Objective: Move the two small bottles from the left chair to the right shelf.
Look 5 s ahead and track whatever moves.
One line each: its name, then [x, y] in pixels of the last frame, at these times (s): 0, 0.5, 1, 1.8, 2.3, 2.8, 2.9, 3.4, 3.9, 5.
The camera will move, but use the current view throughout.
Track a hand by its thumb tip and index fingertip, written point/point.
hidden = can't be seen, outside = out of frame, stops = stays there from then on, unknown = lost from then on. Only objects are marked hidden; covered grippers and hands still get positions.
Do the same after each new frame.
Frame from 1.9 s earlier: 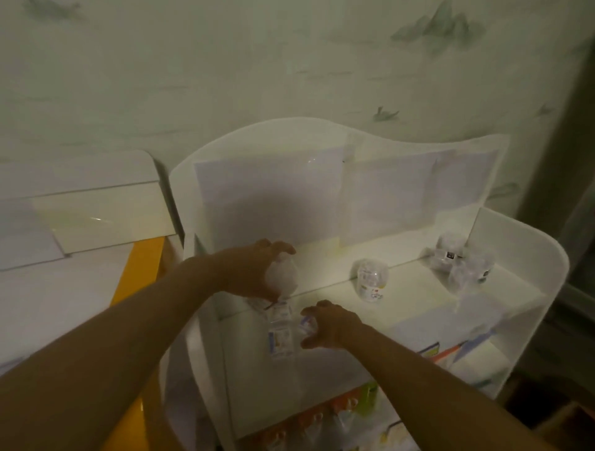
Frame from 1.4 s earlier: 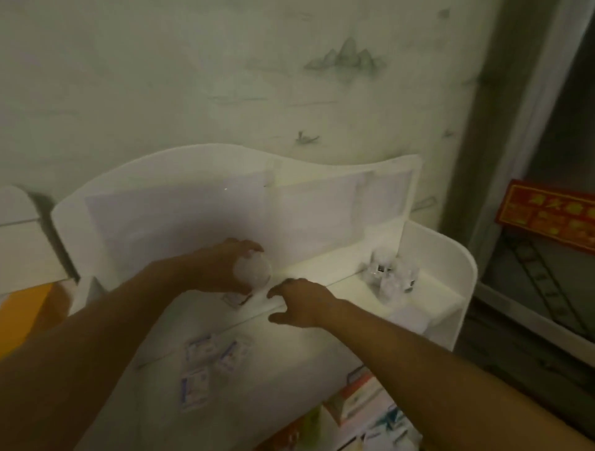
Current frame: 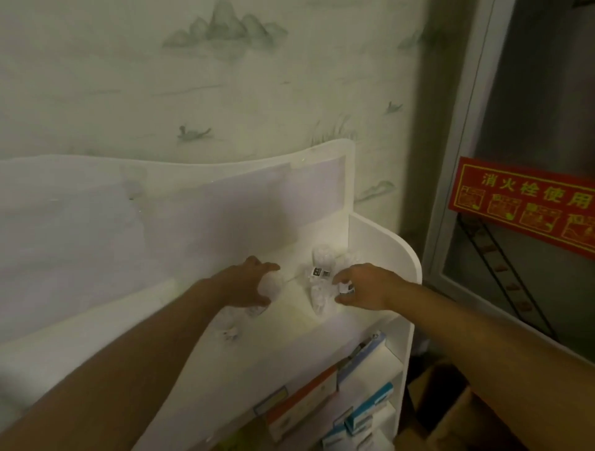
clear round jar with white barcode label: [265, 291] [187, 308] [194, 332] stops
left hand: [271, 302]/[278, 265] [192, 319]/[194, 273] [195, 345]/[196, 303] outside outside unknown
right hand: [334, 298]/[331, 281] [269, 302]/[267, 284] [277, 327]/[276, 306] [132, 312]/[132, 277] outside outside outside outside outside outside

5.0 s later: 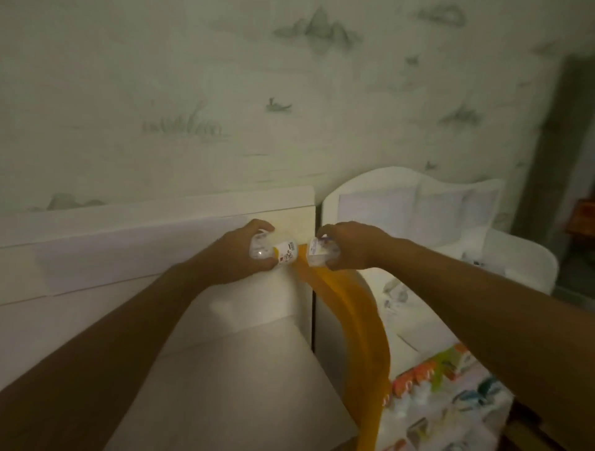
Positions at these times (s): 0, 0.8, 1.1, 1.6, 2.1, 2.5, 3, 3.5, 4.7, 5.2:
clear round jar with yellow label: [274, 249] [439, 274] [420, 267] [384, 251] [397, 254] [443, 296] stops
flat clear box with blue label: [322, 251] [506, 286] [461, 299] [378, 303] stops
left hand: [277, 262]/[273, 228] [450, 288]/[439, 258] [422, 277]/[419, 252] [391, 259]/[384, 235] [405, 265]/[403, 242] [458, 303]/[440, 282] [448, 294]/[438, 275] [450, 301]/[439, 273] [217, 384]/[206, 344] outside
right hand: [324, 266]/[318, 235] [518, 300]/[503, 273] [470, 310]/[456, 285] [390, 311]/[376, 290] [400, 294]/[384, 276] [460, 264]/[446, 254] [479, 268]/[464, 257] [482, 270]/[465, 257] [299, 297]/[281, 272] [168, 380]/[150, 352]

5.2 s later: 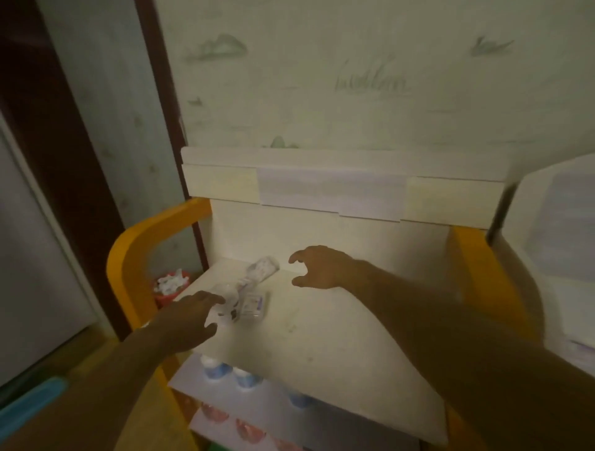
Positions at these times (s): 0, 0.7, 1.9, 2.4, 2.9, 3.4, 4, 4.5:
clear round jar with dark-marked label: [226, 301] [229, 296] [411, 228] outside outside outside outside outside
flat clear box with blue label: [253, 306] [250, 307] [475, 258] outside outside [564, 338] [569, 337] [569, 337]
left hand: [221, 322]/[226, 296] [238, 308]/[234, 277] [429, 253]/[425, 192] outside outside outside outside outside
right hand: [292, 280]/[290, 258] [248, 322]/[249, 288] [462, 285]/[469, 230] outside outside [564, 352]/[568, 315] outside outside

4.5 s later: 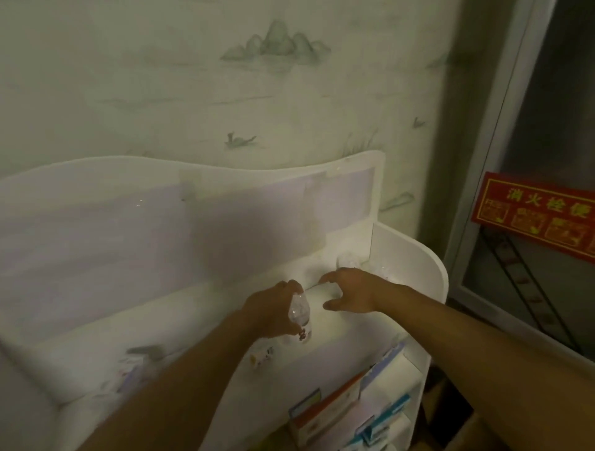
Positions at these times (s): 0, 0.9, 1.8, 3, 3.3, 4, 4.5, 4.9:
clear round jar with dark-marked label: [299, 316] [295, 345] stops
left hand: [303, 330]/[301, 290] [251, 316]/[255, 285] unknown
right hand: [322, 304]/[320, 278] [317, 281]/[310, 254] outside outside outside outside outside outside

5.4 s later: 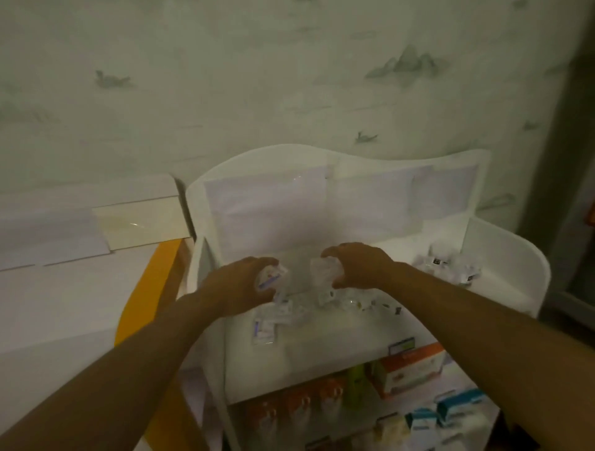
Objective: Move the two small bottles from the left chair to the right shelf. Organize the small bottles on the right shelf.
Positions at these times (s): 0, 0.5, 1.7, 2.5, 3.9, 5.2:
flat clear box with blue label: [272, 278] [320, 302] [312, 333] [299, 313] stops
clear round jar of white picks: [326, 273] [385, 278] [388, 279] [394, 274] stops
clear round jar with black label: hidden hidden hidden hidden [453, 247] [482, 235]
left hand: [278, 289]/[278, 256] [329, 310]/[331, 282] [323, 339]/[326, 310] [366, 319]/[363, 289] [452, 268]/[447, 252] [463, 287]/[438, 249]
right hand: [330, 284]/[321, 252] [389, 289]/[382, 261] [397, 288]/[384, 266] [390, 277]/[388, 269] [474, 253]/[466, 241] [454, 262]/[447, 246]

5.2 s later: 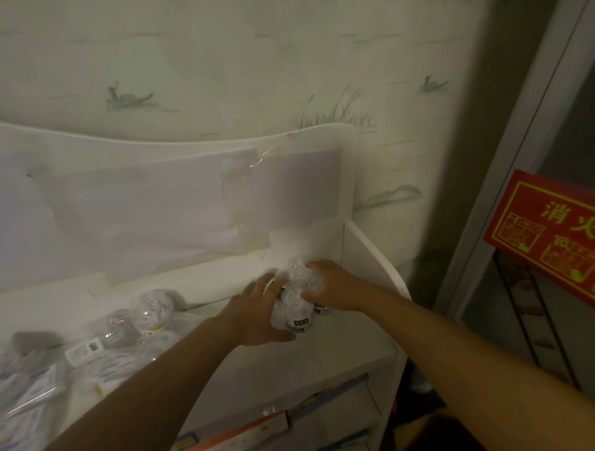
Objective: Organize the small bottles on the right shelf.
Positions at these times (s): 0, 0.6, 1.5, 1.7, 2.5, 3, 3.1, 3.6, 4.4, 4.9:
clear round jar with black label: [297, 312] [292, 327] [295, 349] [295, 349] [295, 349] [295, 349] [295, 349] [303, 338] [304, 334] [301, 340]
clear round jar with black label: [301, 275] [283, 278] [310, 286] stops
clear round jar with black label: [321, 302] [309, 304] [291, 306] [281, 307] [274, 304] [281, 307] [280, 307] [293, 286] [285, 283] [285, 283]
clear round jar with black label: [282, 291] [269, 294] hidden hidden [253, 309] [262, 306] [262, 304] [261, 299] [258, 292] [251, 279]
left hand: [297, 339]/[285, 274] [292, 334]/[283, 289] [286, 354]/[285, 304] [272, 350]/[276, 306] [270, 338]/[260, 295] [278, 330]/[277, 280] [282, 322]/[282, 274] [298, 298]/[286, 260] [261, 313]/[258, 283] [256, 294]/[247, 258]
right hand: [296, 298]/[306, 266] [275, 300]/[292, 269] [276, 312]/[285, 285] [267, 314]/[273, 288] [266, 309]/[272, 284] [280, 308]/[291, 280] [283, 306]/[294, 279] [298, 345]/[305, 305] [288, 352]/[290, 297] [289, 343]/[290, 298]

